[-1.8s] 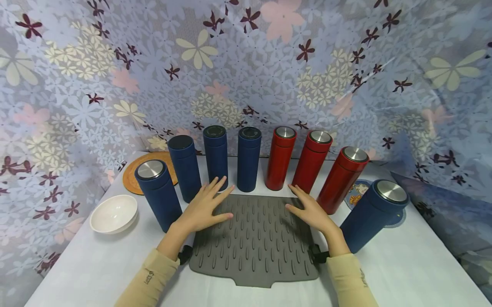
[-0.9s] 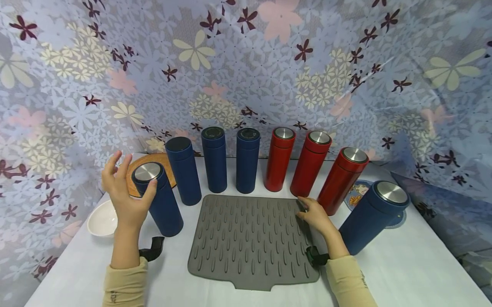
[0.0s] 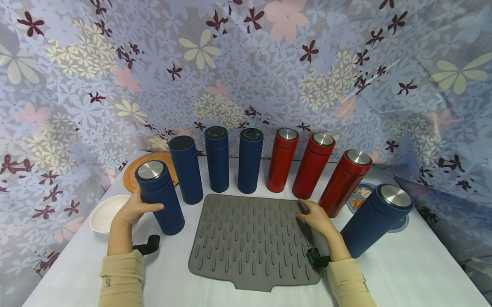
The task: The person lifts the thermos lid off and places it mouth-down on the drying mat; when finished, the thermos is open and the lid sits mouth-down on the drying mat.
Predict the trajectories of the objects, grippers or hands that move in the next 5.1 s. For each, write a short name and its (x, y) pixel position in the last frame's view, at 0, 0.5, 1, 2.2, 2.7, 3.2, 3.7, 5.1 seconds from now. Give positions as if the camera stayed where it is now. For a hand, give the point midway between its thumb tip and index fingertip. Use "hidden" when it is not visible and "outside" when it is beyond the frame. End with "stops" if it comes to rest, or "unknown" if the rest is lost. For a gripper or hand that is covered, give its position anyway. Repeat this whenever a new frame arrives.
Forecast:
blue thermos body: (164, 204) (166, 201) (191, 188) (213, 198) (215, 199) stops
blue thermos lid with steel top: (152, 174) (154, 171) (189, 163) (257, 199) (261, 203) (266, 201) stops
left hand: (171, 190) (175, 190) (202, 180) (245, 198) (249, 201) stops
right hand: (303, 207) (303, 206) (303, 207) (281, 182) (265, 190) (271, 190) (270, 195) (270, 195)

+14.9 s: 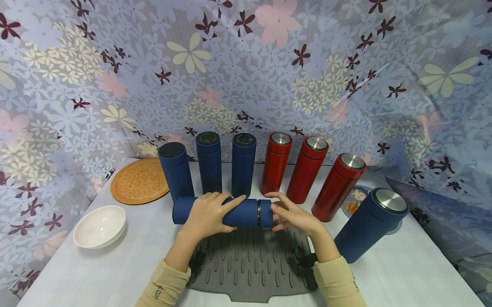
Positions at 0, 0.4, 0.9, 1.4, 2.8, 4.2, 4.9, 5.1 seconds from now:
blue thermos body: (216, 211) (216, 211) (216, 212) (216, 211) (214, 209) (190, 196) (169, 192) (166, 191)
blue thermos lid with steel top: (267, 213) (267, 213) (267, 213) (268, 213) (275, 207) stops
left hand: (248, 211) (248, 212) (248, 212) (247, 212) (244, 207) (208, 189) (177, 181) (173, 181)

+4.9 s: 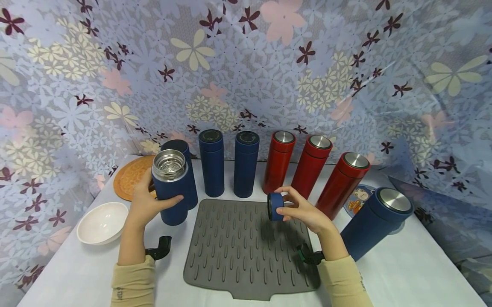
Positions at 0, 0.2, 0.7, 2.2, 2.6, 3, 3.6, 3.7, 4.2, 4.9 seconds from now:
blue thermos body: (172, 190) (169, 189) (166, 196) (164, 204) stops
blue thermos lid with steel top: (276, 206) (275, 206) (276, 206) (276, 206) (277, 206) (276, 206) (264, 203) (259, 203) (241, 203) (224, 203)
left hand: (180, 179) (176, 178) (172, 185) (169, 192) stops
right hand: (281, 199) (282, 199) (282, 199) (282, 200) (282, 200) (282, 199) (269, 196) (265, 196) (246, 199) (226, 200)

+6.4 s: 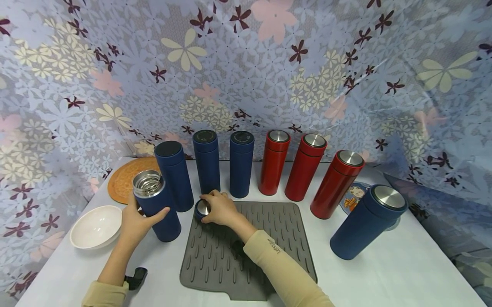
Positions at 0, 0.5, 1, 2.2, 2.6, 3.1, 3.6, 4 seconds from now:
right hand: (208, 208) (208, 211) (207, 212) (252, 197) (277, 196) (291, 199) stops

